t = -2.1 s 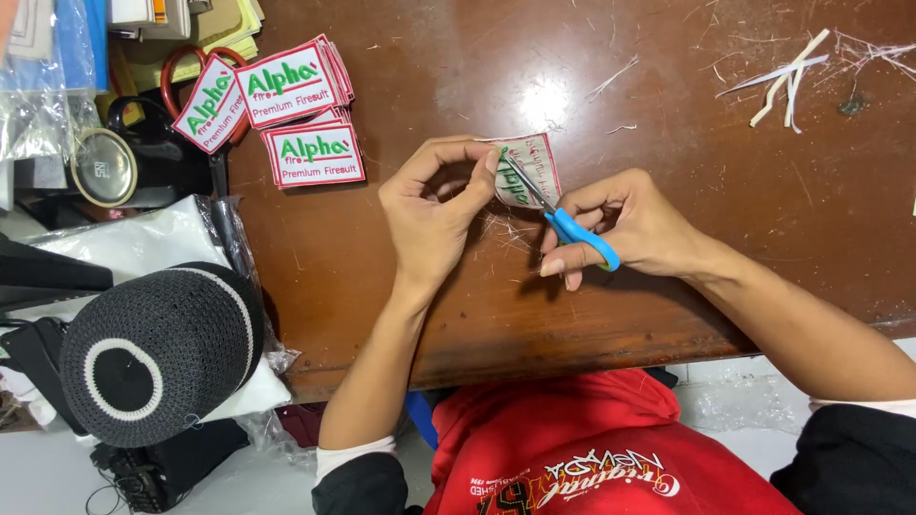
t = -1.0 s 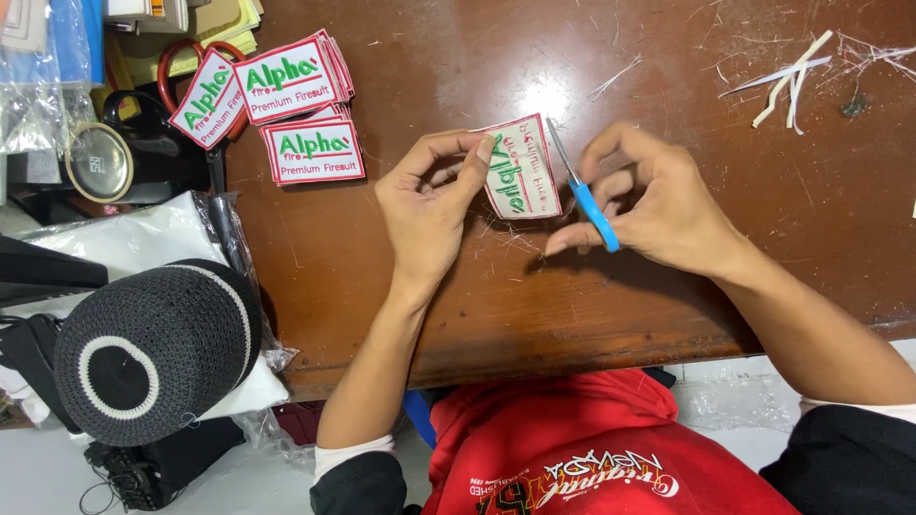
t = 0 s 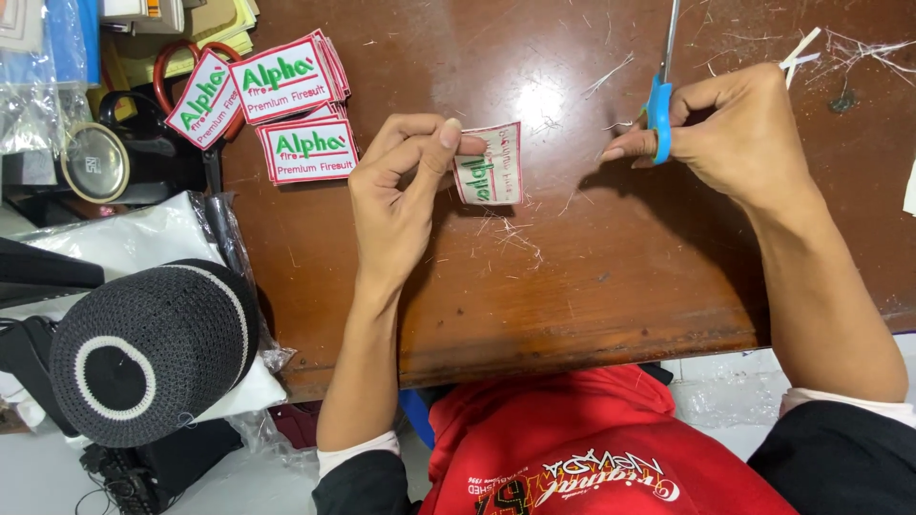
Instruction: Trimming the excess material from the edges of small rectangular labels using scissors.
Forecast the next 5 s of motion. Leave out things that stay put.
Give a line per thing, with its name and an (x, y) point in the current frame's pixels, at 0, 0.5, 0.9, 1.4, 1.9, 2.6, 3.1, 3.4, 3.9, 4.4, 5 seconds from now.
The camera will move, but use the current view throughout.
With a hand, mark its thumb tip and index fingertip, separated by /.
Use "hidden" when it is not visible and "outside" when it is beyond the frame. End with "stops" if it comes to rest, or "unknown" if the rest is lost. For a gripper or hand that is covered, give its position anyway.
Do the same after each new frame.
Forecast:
blue-handled scissors: (661, 86) (592, 165) (552, 183) (570, 137) (541, 203) (550, 189) (548, 187) (558, 176) (551, 187) (548, 175) (544, 190)
white Alpha label with red border: (488, 164) (534, 157) (536, 170) (495, 147) (493, 154) (493, 157) (486, 158) (497, 164) (489, 162) (499, 162) (478, 161)
left hand: (454, 139)/(476, 141) (545, 195)/(520, 144) (548, 184)/(538, 202) (485, 150)/(474, 124) (488, 159)/(467, 110) (485, 154)/(478, 114) (481, 152)/(479, 115) (490, 153)/(482, 108) (483, 148)/(468, 101) (491, 149)/(463, 92) (485, 145)/(476, 120)
right hand: (604, 153)/(649, 153) (561, 177)/(615, 193) (564, 199)/(598, 203) (566, 189)/(576, 134) (557, 266)/(529, 211) (562, 233)/(536, 198) (561, 232)/(535, 199) (571, 221)/(548, 188) (570, 227)/(544, 206) (562, 215)/(536, 195) (561, 229)/(537, 206)

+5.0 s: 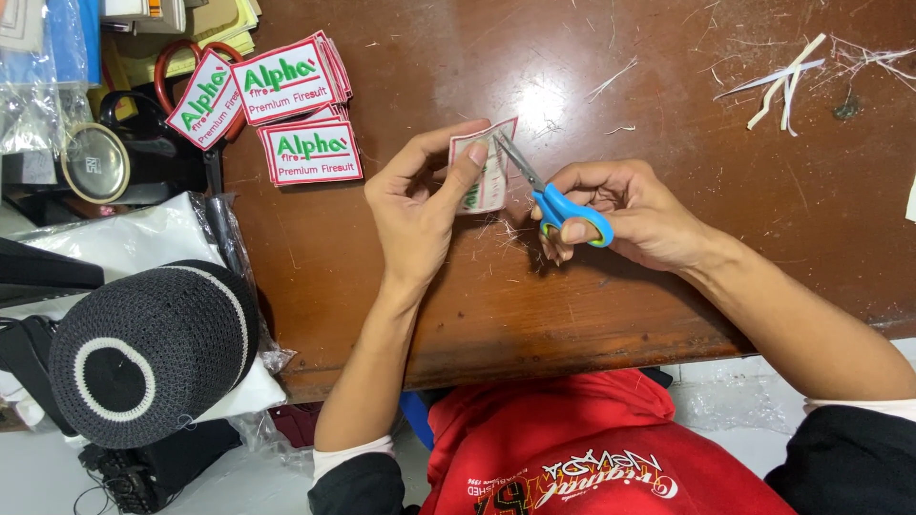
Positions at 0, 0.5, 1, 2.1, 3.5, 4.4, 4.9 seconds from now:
blue-handled scissors: (547, 196) (545, 200) (545, 188) (537, 198) (593, 131) (591, 153) (582, 186)
white Alpha label with red border: (481, 167) (477, 155) (483, 172) (478, 166) (538, 199) (549, 184) (515, 168)
left hand: (488, 151)/(479, 126) (483, 137)/(485, 137) (485, 139)/(487, 137) (476, 141)/(465, 112) (543, 176)/(538, 154) (534, 172)/(536, 165) (502, 161)/(502, 151)
right hand: (563, 236)/(540, 212) (561, 238)/(538, 214) (555, 226)/(532, 203) (550, 235)/(530, 212) (559, 185)/(587, 139) (577, 179)/(602, 142) (570, 247)/(574, 177)

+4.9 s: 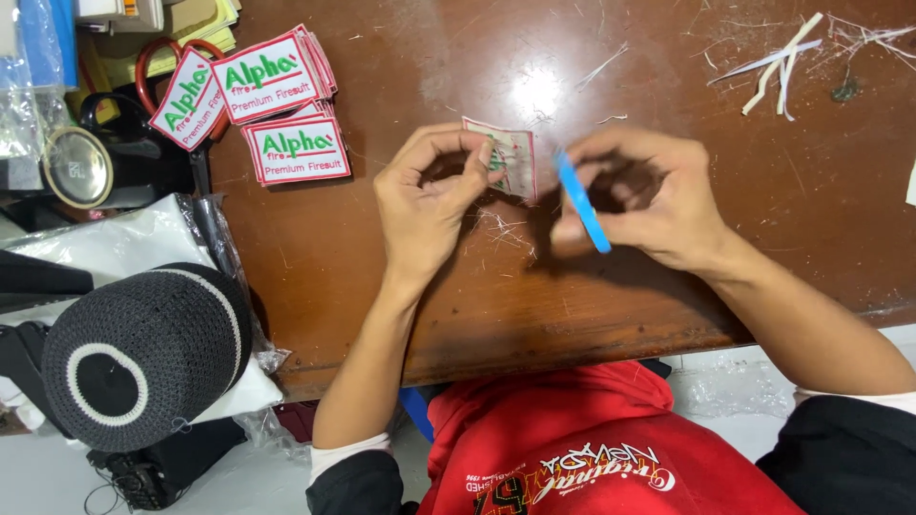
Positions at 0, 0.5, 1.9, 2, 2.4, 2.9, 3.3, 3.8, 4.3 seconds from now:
blue-handled scissors: (570, 177) (537, 187) (608, 98) (600, 109) (594, 114) (535, 192) (535, 184) (534, 184) (535, 197)
white Alpha label with red border: (501, 160) (485, 148) (549, 145) (542, 155) (508, 151) (491, 133) (499, 131) (508, 129) (501, 126)
left hand: (488, 154)/(488, 143) (472, 140)/(466, 132) (506, 188)/(487, 167) (514, 185)/(489, 159) (488, 160)/(470, 121) (471, 145)/(453, 108) (474, 147)/(452, 107) (485, 145)/(466, 105) (478, 142)/(458, 108)
right hand: (559, 240)/(561, 169) (548, 231)/(539, 205) (573, 140)/(619, 100) (566, 153)/(609, 107) (560, 169)/(595, 119) (543, 238)/(531, 208) (546, 230)/(530, 204) (544, 229)/(528, 200) (547, 246)/(530, 208)

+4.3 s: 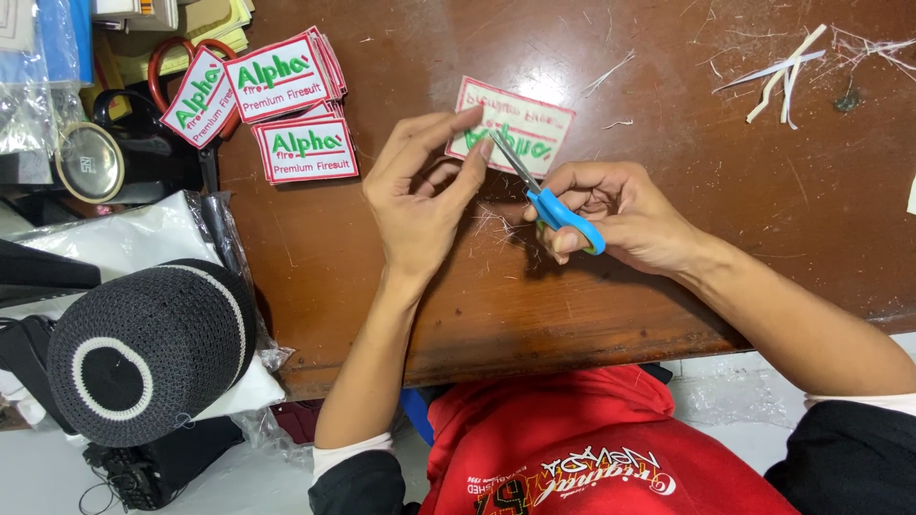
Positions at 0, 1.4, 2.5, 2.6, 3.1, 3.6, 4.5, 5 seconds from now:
blue-handled scissors: (542, 199) (567, 203) (558, 186) (560, 183) (560, 178) (556, 177) (548, 192) (548, 189)
white Alpha label with red border: (511, 129) (501, 109) (488, 127) (486, 125) (486, 125) (487, 121) (473, 139) (477, 137)
left hand: (487, 143)/(469, 110) (473, 140)/(473, 109) (482, 145)/(470, 119) (481, 147)/(466, 120) (478, 143)/(465, 116) (480, 142)/(463, 111) (479, 139)/(481, 128) (475, 138)/(479, 130)
right hand: (553, 247)/(537, 210) (582, 252)/(581, 239) (563, 234)/(562, 214) (566, 229)/(564, 212) (582, 208)/(566, 211) (578, 206)/(566, 212) (566, 226)/(554, 222) (564, 228)/(551, 216)

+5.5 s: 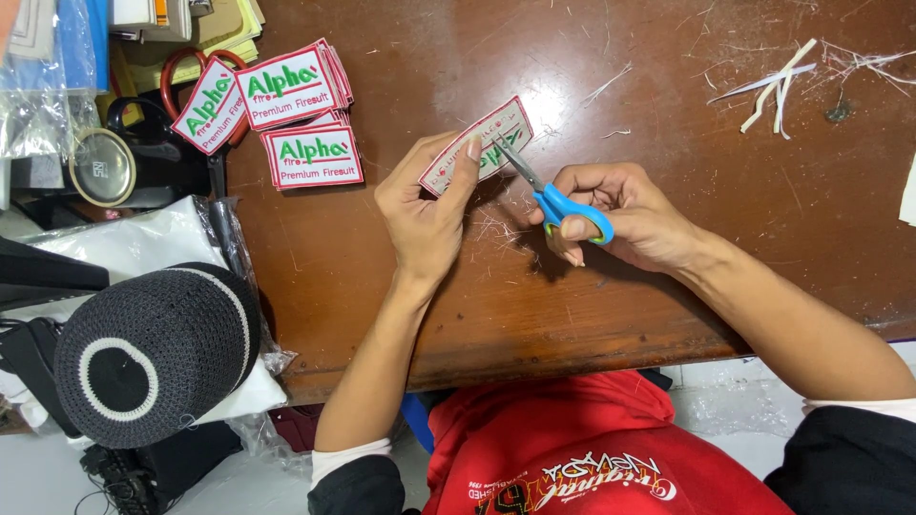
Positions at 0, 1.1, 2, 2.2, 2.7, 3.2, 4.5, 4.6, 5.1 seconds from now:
blue-handled scissors: (545, 195) (544, 184) (548, 182) (541, 193) (530, 200) (534, 194) (625, 98) (632, 88) (655, 66)
white Alpha label with red border: (477, 146) (485, 151) (477, 150) (477, 140) (493, 131) (507, 133) (505, 129) (517, 136) (557, 103)
left hand: (475, 145)/(479, 138) (489, 152)/(484, 128) (478, 139)/(476, 133) (474, 136)/(473, 131) (467, 131)/(478, 126) (475, 137)/(487, 136) (474, 139)/(483, 142) (487, 148)/(499, 145) (498, 166)/(507, 178)
right hand: (564, 230)/(554, 222) (547, 231)/(544, 198) (555, 223)/(548, 208) (548, 236)/(546, 207) (542, 229)/(534, 231) (547, 212)/(542, 221) (580, 148)/(620, 121) (588, 140)/(630, 113) (605, 119)/(656, 87)

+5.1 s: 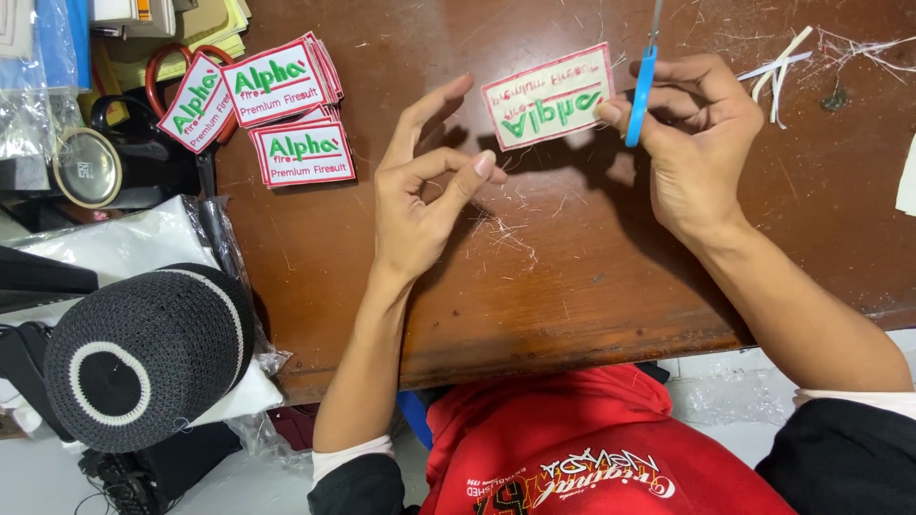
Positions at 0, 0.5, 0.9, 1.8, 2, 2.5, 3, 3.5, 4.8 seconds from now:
blue-handled scissors: (648, 57) (632, 74) (578, 125) (538, 190) (535, 189) (536, 181) (538, 181) (633, 104) (572, 142)
white Alpha label with red border: (550, 96) (532, 122) (498, 194) (504, 152) (505, 149) (514, 144) (512, 143) (508, 174) (525, 189)
left hand: (489, 161)/(500, 174) (477, 159)/(432, 107) (499, 176)/(499, 152) (479, 146)/(478, 117) (483, 146)/(481, 114) (483, 139)/(466, 98) (484, 141)/(466, 110) (489, 151)/(485, 121) (536, 182)/(532, 151)
right hand: (598, 112)/(650, 79) (589, 133)/(634, 99) (553, 169)/(583, 132) (552, 228)/(540, 217) (555, 221)/(538, 217) (553, 212)/(522, 211) (550, 210)/(528, 209) (583, 153)/(636, 113) (553, 183)/(581, 143)

